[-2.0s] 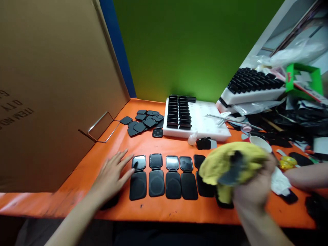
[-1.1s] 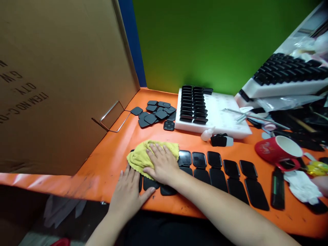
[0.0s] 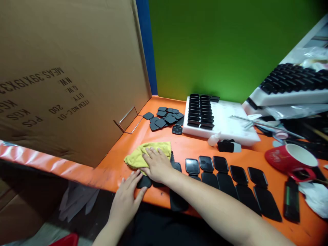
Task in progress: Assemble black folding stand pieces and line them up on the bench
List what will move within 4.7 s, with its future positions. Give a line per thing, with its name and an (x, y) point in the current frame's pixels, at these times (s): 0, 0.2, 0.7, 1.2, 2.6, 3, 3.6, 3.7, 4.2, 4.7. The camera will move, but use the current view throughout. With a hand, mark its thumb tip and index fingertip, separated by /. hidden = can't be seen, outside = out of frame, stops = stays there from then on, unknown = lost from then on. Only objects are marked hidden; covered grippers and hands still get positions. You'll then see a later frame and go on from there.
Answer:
yellow cleaning cloth: (147, 154) (147, 160) (141, 176) (195, 166) (202, 205) (213, 180) (201, 163) (202, 165) (223, 196) (220, 169)
left hand: (144, 188)/(143, 173) (143, 186)/(133, 170) (139, 186)/(125, 168) (179, 201)/(181, 177) (186, 197)/(188, 173) (197, 195)/(195, 171) (209, 203)/(215, 196) stops
right hand: (143, 167)/(143, 154) (147, 176)/(142, 164) (145, 176)/(145, 173) (190, 180)/(188, 166) (204, 209)/(205, 212) (209, 201)/(207, 184) (204, 174)/(204, 165) (211, 173)/(210, 166) (226, 208)/(226, 201) (236, 182)/(229, 170)

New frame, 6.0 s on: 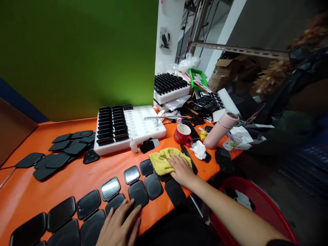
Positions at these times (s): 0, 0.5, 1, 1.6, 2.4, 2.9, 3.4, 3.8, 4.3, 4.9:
yellow cleaning cloth: (166, 161) (170, 131) (168, 134) (166, 137) stops
black folding stand: (136, 187) (136, 187) (136, 187) (136, 187) (136, 187) (136, 187) (136, 187) (137, 189) (136, 193) (138, 203)
black folding stand: (151, 180) (151, 180) (151, 180) (151, 180) (151, 180) (151, 180) (151, 180) (151, 179) (147, 182) (146, 185)
black folding stand: (173, 189) (173, 189) (173, 189) (173, 189) (172, 187) (174, 183) (176, 182) (169, 182) stops
black folding stand: (192, 164) (192, 164) (192, 164) (179, 172) (178, 165) stops
right hand: (172, 172)/(166, 161) (172, 134)/(176, 125) unknown

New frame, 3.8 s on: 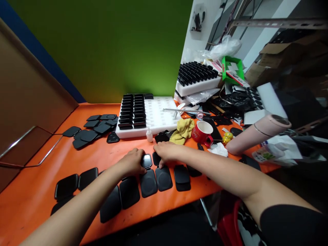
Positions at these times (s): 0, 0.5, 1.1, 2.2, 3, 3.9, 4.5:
black folding stand: (65, 193) (65, 193) (65, 193) (65, 193) (65, 193) (46, 223) (48, 230)
black folding stand: (88, 180) (88, 180) (88, 180) (88, 180) (88, 180) (76, 209) (64, 225)
black folding stand: (111, 205) (111, 205) (111, 205) (99, 200) (95, 211) (94, 204) (94, 204)
black folding stand: (130, 191) (130, 191) (130, 191) (117, 193) (102, 206) (113, 198) (113, 198)
black folding stand: (148, 178) (148, 182) (150, 195) (134, 181) stops
black folding stand: (162, 174) (162, 177) (159, 178) (155, 177) stops
left hand: (144, 171)/(144, 155) (145, 175)/(146, 160) (144, 193)/(153, 181) (106, 190)/(108, 170) (117, 225)/(115, 194) (55, 204)/(63, 197) (69, 237)/(71, 202)
right hand: (160, 169)/(156, 153) (159, 165)/(160, 162) (158, 202)/(159, 171) (123, 187)/(120, 164) (114, 214)/(119, 188) (76, 197)/(80, 183) (73, 241)/(73, 203)

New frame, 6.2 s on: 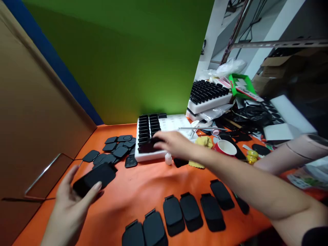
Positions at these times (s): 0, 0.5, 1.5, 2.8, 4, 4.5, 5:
black folding stand: (150, 144) (165, 111) (164, 114) stops
black folding stand: (133, 234) hidden hidden (128, 245) (166, 120) (166, 124) (166, 124)
black folding stand: (155, 229) hidden hidden (151, 234) hidden (166, 120) (166, 121)
right hand: (155, 146)/(150, 141) (165, 113)/(163, 114) (166, 120)/(166, 120) (158, 238)/(159, 226) unknown

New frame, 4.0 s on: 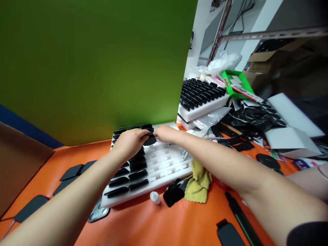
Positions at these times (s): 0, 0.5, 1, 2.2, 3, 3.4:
left hand: (149, 135)/(150, 132) (146, 140)/(147, 141) (147, 145)/(150, 141) outside unknown

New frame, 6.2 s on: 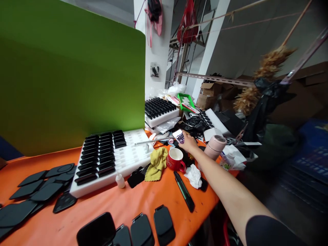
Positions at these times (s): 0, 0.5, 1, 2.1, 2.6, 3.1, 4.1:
smartphone in clear case: (180, 137) (158, 150) outside outside outside outside outside
right hand: (180, 144)/(184, 130) (159, 164)/(160, 139) outside (105, 214)/outside outside outside outside

